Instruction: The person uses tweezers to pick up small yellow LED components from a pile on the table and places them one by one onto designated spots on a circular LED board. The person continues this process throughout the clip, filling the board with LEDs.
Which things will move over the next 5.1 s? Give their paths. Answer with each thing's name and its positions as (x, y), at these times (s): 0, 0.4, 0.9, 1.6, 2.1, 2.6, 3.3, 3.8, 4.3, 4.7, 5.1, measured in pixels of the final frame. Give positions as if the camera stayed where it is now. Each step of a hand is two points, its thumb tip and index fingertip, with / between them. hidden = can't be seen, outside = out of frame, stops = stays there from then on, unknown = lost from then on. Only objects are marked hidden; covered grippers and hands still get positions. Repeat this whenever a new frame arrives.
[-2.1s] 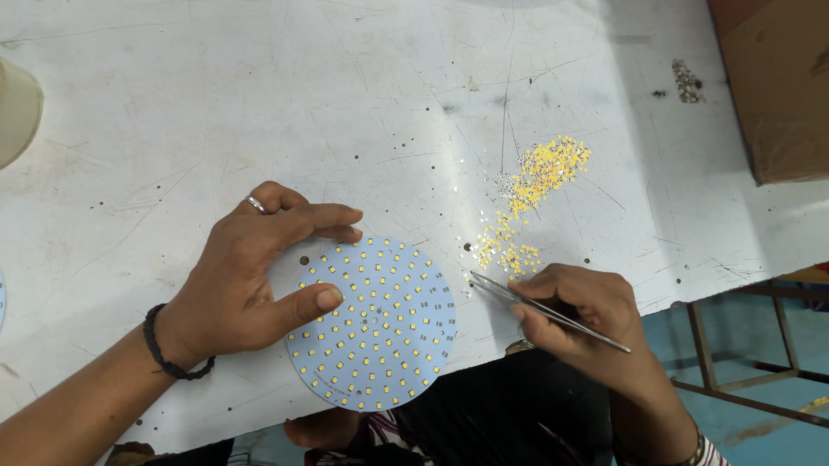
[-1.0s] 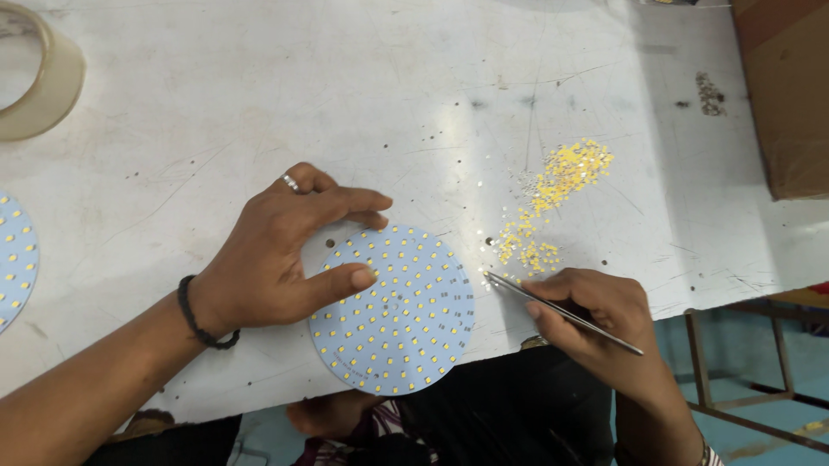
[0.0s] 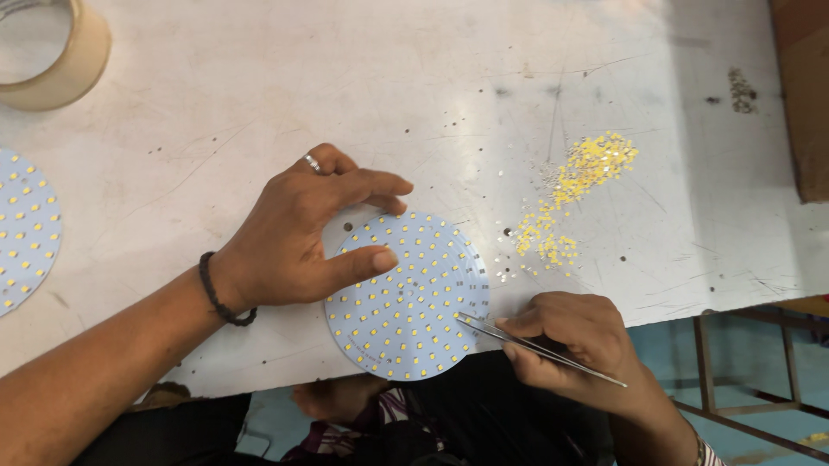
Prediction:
metal tweezers: (543, 351) (604, 310) (602, 311) (576, 356) (565, 350) (612, 318) (566, 377) (569, 375) (621, 322) stops
right hand: (511, 347)/(516, 330) (567, 302)/(574, 286) (565, 299)/(572, 284) (537, 345)/(550, 336) (521, 345)/(532, 337) (577, 308)/(587, 294) (525, 362)/(541, 353) (536, 352)/(550, 343) (584, 302)/(596, 291) stops

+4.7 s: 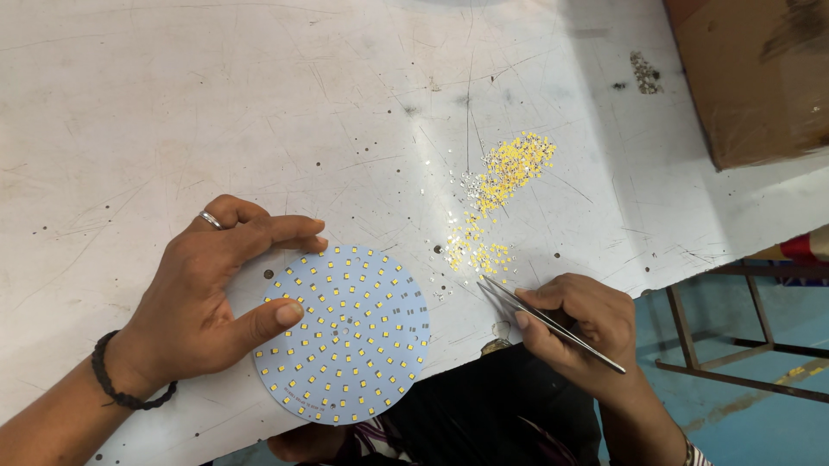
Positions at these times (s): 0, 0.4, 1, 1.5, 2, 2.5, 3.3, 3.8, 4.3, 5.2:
metal tweezers: (554, 325) (554, 325) (521, 348) (498, 350) (554, 282) (536, 315) (520, 308) (528, 316) (526, 314) (574, 261)
left hand: (306, 313)/(313, 230) (305, 311)/(313, 229) (307, 310)/(315, 230) (310, 326)/(321, 227) (298, 311)/(307, 220) (298, 323)/(313, 222) (303, 323)/(316, 226) (306, 332)/(320, 231) (306, 328)/(320, 229) (306, 324)/(321, 226)
right hand: (517, 312)/(530, 298) (516, 316)/(526, 299) (483, 355)/(488, 341) (460, 357)/(464, 343) (507, 279)/(511, 266) (497, 307)/(504, 297) (485, 307)/(489, 286) (490, 316)/(499, 301) (490, 313)/(495, 295) (597, 262)/(590, 279)

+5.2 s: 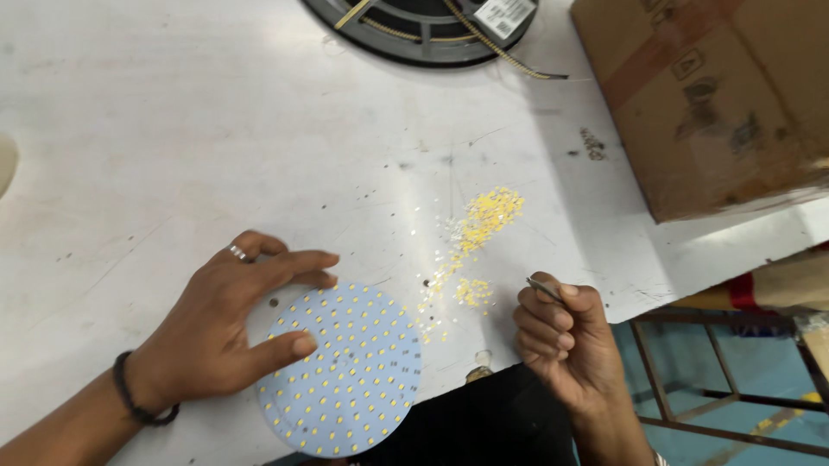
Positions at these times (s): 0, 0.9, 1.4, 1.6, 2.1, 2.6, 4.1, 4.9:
metal tweezers: (547, 291) (498, 368) (499, 351) (496, 352) (503, 349) (502, 365) (519, 349) (496, 384)
right hand: (566, 291)/(561, 307) (458, 367)/(461, 352) (468, 355)/(469, 338) (463, 358)/(465, 338) (470, 351)/(473, 335) (468, 372)/(470, 357) (479, 353)/(483, 344) (461, 383)/(474, 373)

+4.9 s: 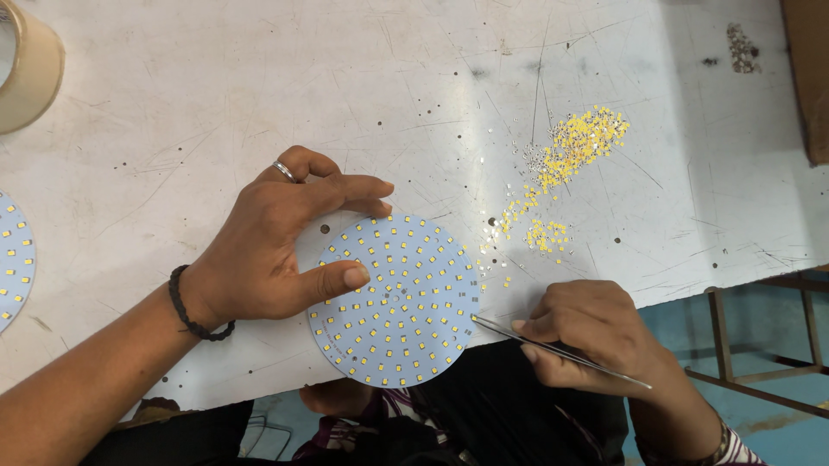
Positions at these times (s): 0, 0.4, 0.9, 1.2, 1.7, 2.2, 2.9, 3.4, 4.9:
metal tweezers: (561, 352) (588, 327) (576, 309) (571, 313) (578, 309) (568, 367) (601, 337) (599, 313) (554, 341)
right hand: (519, 344)/(535, 336) (538, 321)/(552, 314) (535, 311)/(540, 294) (531, 312)/(537, 297) (539, 307)/(542, 293) (525, 355)/(541, 350) (550, 326)/(563, 316) (558, 307)/(568, 293) (513, 344)/(521, 332)

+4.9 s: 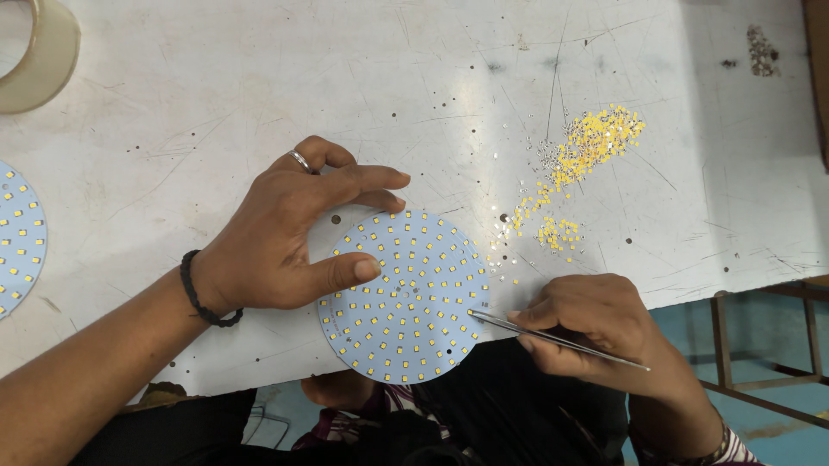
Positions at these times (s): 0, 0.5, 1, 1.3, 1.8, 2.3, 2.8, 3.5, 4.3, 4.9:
metal tweezers: (560, 340) (563, 315) (561, 318) (618, 320) (607, 317) (606, 327) (571, 362) (666, 311) (662, 307) (579, 325)
right hand: (518, 343)/(527, 331) (527, 322)/(533, 309) (526, 323)/(532, 310) (570, 317)/(578, 306) (562, 314)/(572, 302) (557, 326)/(567, 319) (529, 351)/(545, 342) (623, 299)/(632, 286) (619, 296)/(631, 287) (537, 330)/(547, 320)

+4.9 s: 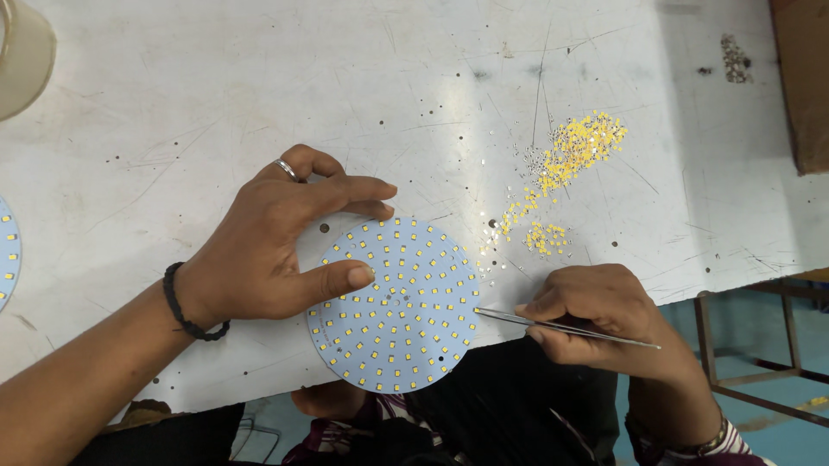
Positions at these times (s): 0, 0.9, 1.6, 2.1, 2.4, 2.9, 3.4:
metal tweezers: (567, 329) (583, 321) (654, 405) outside outside outside outside
round pale blue LED board: (392, 304) (392, 304) (392, 304) (288, 259) outside hidden outside
left hand: (373, 278)/(387, 193) (373, 271)/(387, 189) outside/(417, 455) outside/(232, 443) outside unknown
right hand: (526, 334)/(536, 324) (539, 320)/(549, 309) (588, 361)/(589, 336) (718, 430)/(708, 371) (797, 418)/(823, 366) (761, 397)/(774, 356) (643, 350)/(600, 319)

